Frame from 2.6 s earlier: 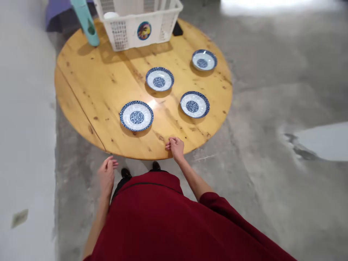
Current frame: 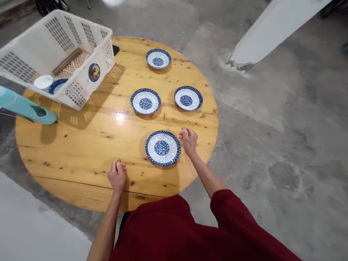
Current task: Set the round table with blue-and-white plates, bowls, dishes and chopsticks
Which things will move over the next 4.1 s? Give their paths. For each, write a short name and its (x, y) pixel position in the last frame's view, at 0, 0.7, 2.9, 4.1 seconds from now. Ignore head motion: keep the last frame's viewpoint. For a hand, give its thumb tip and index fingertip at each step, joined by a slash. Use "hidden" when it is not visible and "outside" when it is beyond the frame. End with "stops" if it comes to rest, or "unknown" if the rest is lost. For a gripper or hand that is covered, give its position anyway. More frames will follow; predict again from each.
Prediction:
blue-and-white plate: (146, 102) (147, 110) (86, 151) (88, 153)
left hand: (120, 162)/(121, 159) (124, 168)/(125, 163) (81, 168)/(83, 171) (80, 173)/(85, 173)
right hand: (183, 129)/(181, 131) (155, 119)/(155, 117) (99, 158)/(101, 156) (102, 156)/(105, 155)

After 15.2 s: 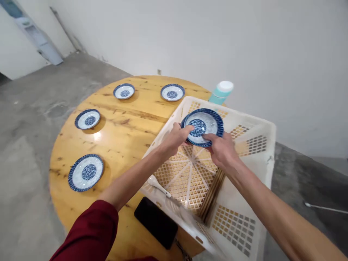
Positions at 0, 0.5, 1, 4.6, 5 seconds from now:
stack of blue-and-white bowls: (202, 128) (106, 236) outside hidden (120, 126)
blue-and-white bowl: hidden hidden hidden (118, 125) (93, 168)
left hand: (196, 126)/(189, 125) (97, 242)/(108, 208) outside/(73, 257) (99, 122)/(108, 117) (79, 160)/(90, 157)
right hand: (200, 136)/(203, 130) (120, 230)/(126, 213) outside (114, 137)/(110, 141) (90, 173)/(85, 180)

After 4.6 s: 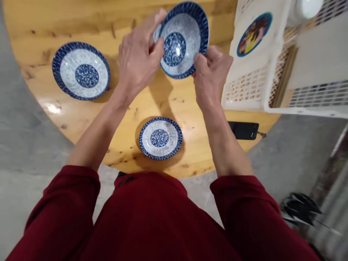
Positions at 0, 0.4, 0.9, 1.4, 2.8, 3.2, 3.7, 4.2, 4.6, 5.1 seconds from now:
blue-and-white bowl: (182, 41) (167, 133) (164, 137) (165, 139) (161, 139) stops
left hand: (159, 47)/(164, 25) (154, 135)/(156, 124) (149, 138)/(153, 129) (138, 144)/(143, 137) (136, 173)/(139, 163) (146, 192)/(147, 181) (142, 194)/(144, 183) (66, 199)/(76, 183) (32, 190)/(49, 175) (24, 142)/(45, 135)
right hand: (195, 67)/(196, 78) (178, 138)/(180, 146) (175, 145)/(178, 153) (172, 150)/(177, 156) (164, 178)/(163, 170) (175, 182)/(172, 173) (169, 187)/(166, 177) (123, 169)/(125, 163) (127, 155)/(127, 155) (131, 147)/(131, 150)

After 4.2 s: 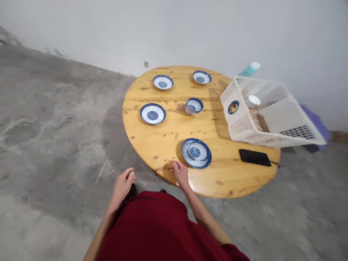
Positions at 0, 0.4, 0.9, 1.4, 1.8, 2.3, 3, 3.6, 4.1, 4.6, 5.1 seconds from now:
blue-and-white bowl: hidden hidden hidden hidden hidden hidden hidden hidden hidden (198, 104) (193, 87)
left hand: (133, 173)/(135, 170) (115, 160)/(119, 160) (125, 131)/(128, 133) (135, 111)/(137, 115) (143, 100)/(144, 103) (147, 102)/(144, 104) (152, 101)/(148, 102) (153, 100)/(149, 101) (186, 90)/(187, 93) (195, 97)/(197, 98) (184, 78)/(191, 79)
right hand: (173, 162)/(171, 164) (172, 159)/(170, 162) (173, 156)/(171, 161) (178, 153)/(174, 157) (172, 148)/(170, 149) (154, 119)/(149, 123) (157, 117)/(151, 121) (159, 118)/(156, 121) (198, 107)/(197, 110) (201, 106)/(200, 110) (190, 94)/(189, 95)

